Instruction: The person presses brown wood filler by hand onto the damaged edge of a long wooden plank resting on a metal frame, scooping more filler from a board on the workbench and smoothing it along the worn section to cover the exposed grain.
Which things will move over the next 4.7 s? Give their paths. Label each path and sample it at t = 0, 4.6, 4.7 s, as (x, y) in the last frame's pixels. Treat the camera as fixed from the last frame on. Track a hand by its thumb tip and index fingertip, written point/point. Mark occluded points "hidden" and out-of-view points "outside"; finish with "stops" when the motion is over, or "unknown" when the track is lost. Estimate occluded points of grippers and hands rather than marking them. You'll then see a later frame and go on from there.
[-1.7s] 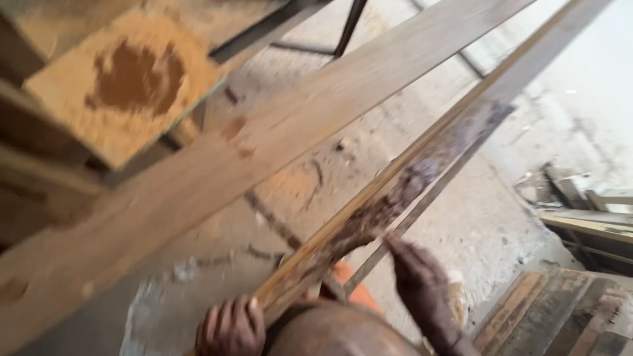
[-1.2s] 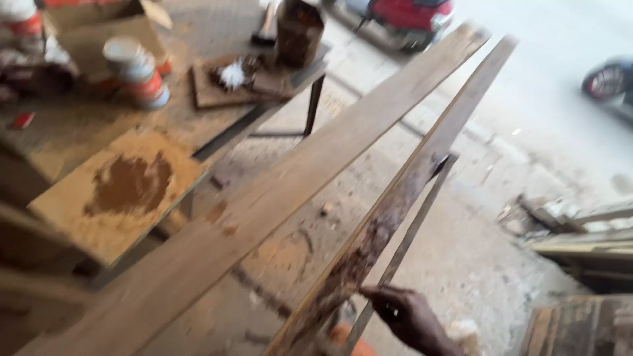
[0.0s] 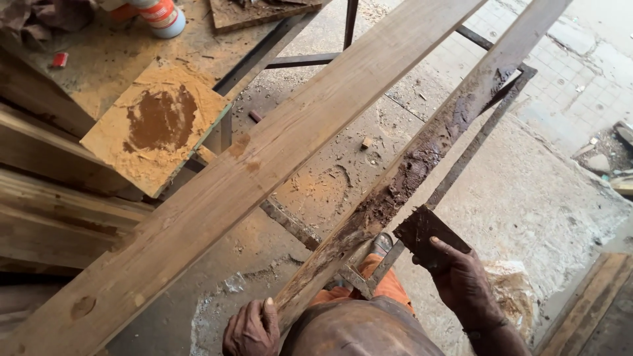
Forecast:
long wooden plank with damaged edge: (388, 201) hidden (412, 228)
dark rectangular metal scraper blade: (427, 235) (168, 169) (168, 169)
right hand: (435, 240)/(423, 236) (564, 188)/(544, 174) (570, 111)/(553, 106)

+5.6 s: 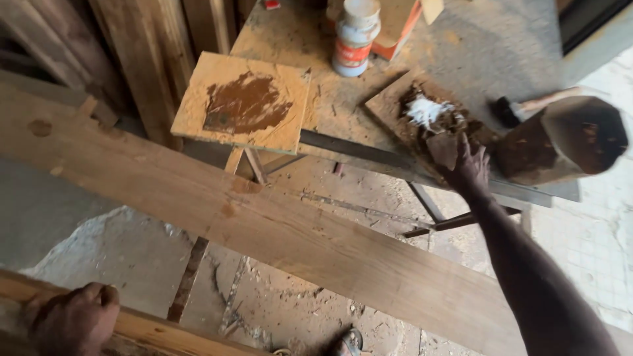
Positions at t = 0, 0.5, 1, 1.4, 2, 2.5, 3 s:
long wooden plank with damaged edge: (173, 342) (202, 349) outside outside outside outside outside
filler-coated putty scraper: (443, 150) (450, 113) (423, 118) (426, 112) (431, 106) (420, 137) (430, 121)
left hand: (101, 300)/(83, 305) (106, 269)/(89, 283) (84, 284)/(84, 290) (76, 297)/(78, 304) (64, 302)/(53, 308) (75, 298)/(77, 307) (74, 302)/(73, 314)
right hand: (433, 168)/(460, 130) (445, 118)/(437, 118) (422, 124)/(423, 122) (443, 112)/(436, 107) (433, 106)/(440, 104) (424, 140)/(416, 142) (438, 129)/(431, 118)

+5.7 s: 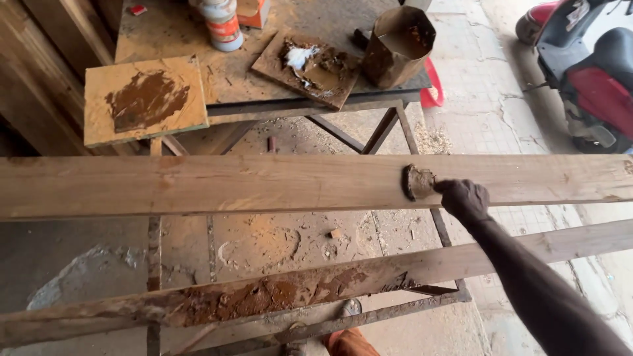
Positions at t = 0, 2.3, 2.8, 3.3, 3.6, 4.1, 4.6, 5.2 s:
filler-coated putty scraper: (425, 183) (588, 235) (592, 218) (578, 241) (565, 261) (495, 263) (425, 257) (392, 257)
right hand: (441, 189)/(430, 191) (598, 242)/(586, 234) (610, 222)/(602, 222) (592, 245)/(580, 238) (579, 265)/(571, 255) (520, 276)/(495, 256) (446, 273)/(437, 263) (397, 271)/(379, 254)

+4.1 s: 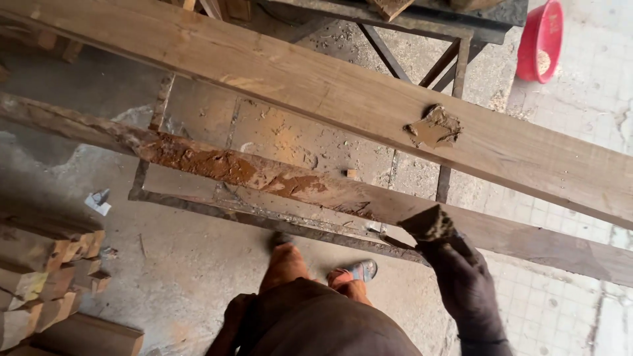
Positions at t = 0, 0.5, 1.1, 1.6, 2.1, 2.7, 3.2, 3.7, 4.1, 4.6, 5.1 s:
filler-coated putty scraper: (429, 226) (367, 199) (322, 176) (321, 185) (298, 186) (278, 180) (258, 175) (223, 154) (200, 165) (195, 180) (169, 193)
left hand: (257, 294)/(255, 296) (187, 256)/(190, 261) (197, 262)/(197, 267) (179, 245)/(182, 249) (201, 233)/(208, 229) (248, 187)/(240, 174) (231, 179)/(225, 177) (121, 198)/(111, 194) (146, 288)/(142, 297) (151, 314)/(154, 324) outside
right hand: (445, 246)/(436, 222) (377, 220)/(375, 208) (322, 192)/(312, 169) (325, 188)/(324, 182) (309, 196)/(305, 193) (279, 192)/(281, 179) (263, 186)/(262, 174) (226, 180)/(217, 153) (210, 168)/(192, 162) (215, 166)/(191, 180) (187, 193)/(163, 194)

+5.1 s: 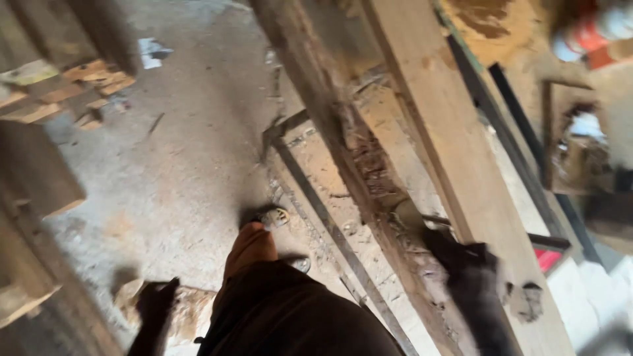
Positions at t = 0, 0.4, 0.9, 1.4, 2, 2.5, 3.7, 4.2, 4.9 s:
filler-coated putty scraper: (419, 225) (377, 192) (416, 230) (449, 257) (479, 316) (485, 186) (442, 127) (444, 151) (424, 124)
left hand: (182, 276)/(179, 283) (200, 288)/(195, 293) (215, 287)/(209, 293) (227, 273)/(221, 278) (230, 171)/(220, 173) (271, 102)/(262, 105) (245, 116)/(235, 120) (235, 114)/(224, 119) (205, 142)/(195, 148)
right hand: (438, 246)/(419, 224) (408, 203)/(376, 201) (440, 259)/(419, 247) (485, 293)/(450, 269) (467, 321)/(490, 316) (464, 201)/(482, 185) (452, 139)/(440, 124) (452, 172)/(434, 139) (441, 145)/(433, 126)

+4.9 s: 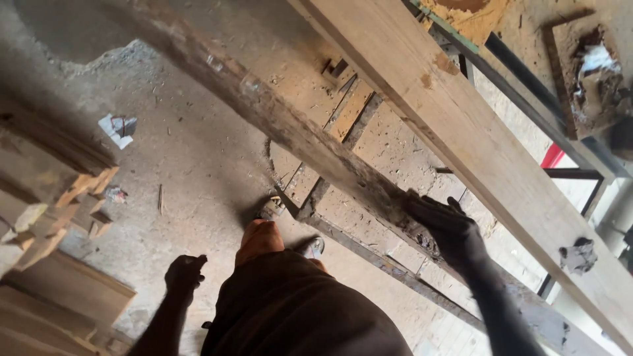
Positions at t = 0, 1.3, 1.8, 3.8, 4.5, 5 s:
filler-coated putty scraper: (405, 203) (354, 224) (443, 227) (393, 205) (358, 204) (385, 175)
left hand: (207, 255)/(201, 263) (206, 298)/(203, 304) (196, 243)/(190, 249) unknown
right hand: (430, 219)/(415, 205) (381, 247)/(349, 242) (443, 248)/(444, 222) (373, 206)/(392, 194) (370, 217)/(389, 222) (367, 193)/(394, 174)

